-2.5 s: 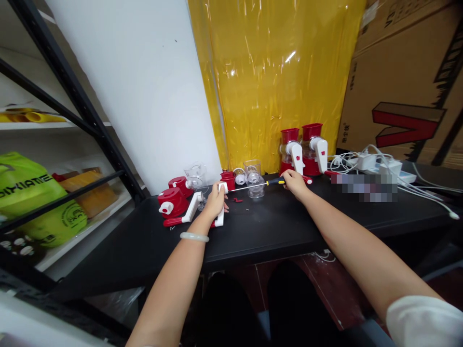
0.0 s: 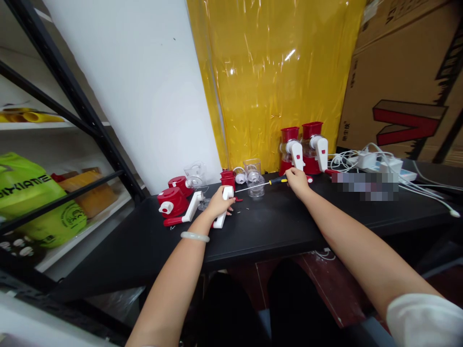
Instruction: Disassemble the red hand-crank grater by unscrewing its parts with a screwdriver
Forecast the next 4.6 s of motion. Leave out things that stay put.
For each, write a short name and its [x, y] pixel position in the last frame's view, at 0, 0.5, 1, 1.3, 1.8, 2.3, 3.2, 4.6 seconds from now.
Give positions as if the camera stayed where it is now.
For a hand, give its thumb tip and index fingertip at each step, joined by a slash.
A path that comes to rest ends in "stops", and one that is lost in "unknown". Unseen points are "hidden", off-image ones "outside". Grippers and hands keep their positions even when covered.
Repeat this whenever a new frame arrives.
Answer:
white crank arm with red grip: [224, 208] [222, 207] [223, 204] [221, 200] [221, 197] [224, 197] [222, 196] [220, 204]
left hand: [235, 200]/[231, 190] [233, 196]/[227, 187] [223, 181]/[226, 183] [218, 179]/[221, 178] [212, 180]/[218, 174] [210, 182]/[219, 174] [214, 183]/[216, 174] [219, 182]/[222, 184]
right hand: [286, 173]/[284, 177] [288, 173]/[285, 175] [286, 173]/[284, 175] [286, 172]/[285, 174] [284, 168]/[285, 172] [282, 168]/[283, 172] [283, 167]/[283, 172] [279, 166]/[280, 173]

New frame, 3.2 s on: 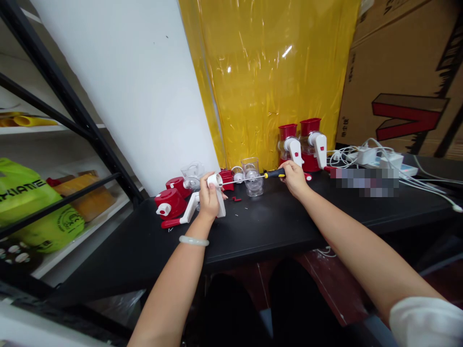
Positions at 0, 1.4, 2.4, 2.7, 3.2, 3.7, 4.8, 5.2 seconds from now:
white crank arm with red grip: [219, 197] [217, 205] [215, 192] [215, 190] [215, 190] [216, 188] [218, 205] [219, 207]
left hand: [210, 184]/[213, 174] [216, 182]/[219, 184] [216, 204]/[202, 183] [216, 202]/[203, 184] [215, 200]/[206, 180] [218, 187]/[213, 174] [220, 184]/[222, 184] [220, 184]/[223, 187]
right hand: [281, 165]/[281, 170] [276, 164]/[278, 171] [284, 158]/[286, 165] [287, 156]/[286, 164] unknown

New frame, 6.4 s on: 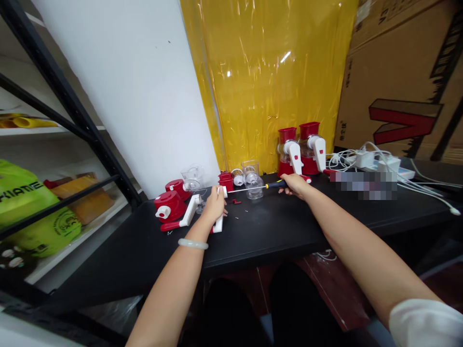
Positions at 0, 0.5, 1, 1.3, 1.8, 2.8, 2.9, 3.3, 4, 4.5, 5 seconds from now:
right hand: [280, 178]/[280, 185] [279, 175]/[281, 184] [278, 172]/[279, 181] [278, 169]/[278, 179] [276, 174]/[276, 179] [272, 174]/[278, 183] [272, 175]/[278, 182] [271, 177]/[272, 179] [277, 173]/[280, 185] [274, 174]/[279, 183] [272, 171]/[278, 179]

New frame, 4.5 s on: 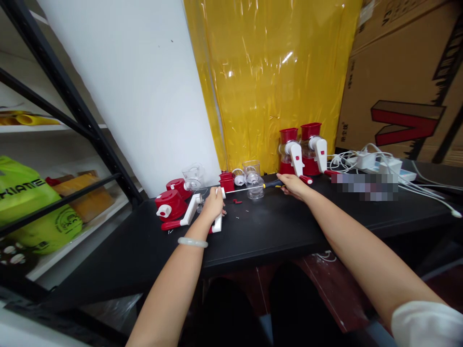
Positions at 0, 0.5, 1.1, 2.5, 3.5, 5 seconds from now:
right hand: [274, 174]/[280, 183] [274, 171]/[279, 179] [273, 174]/[278, 172] [274, 173]/[279, 173] [279, 167]/[278, 174] [274, 174]/[277, 179]

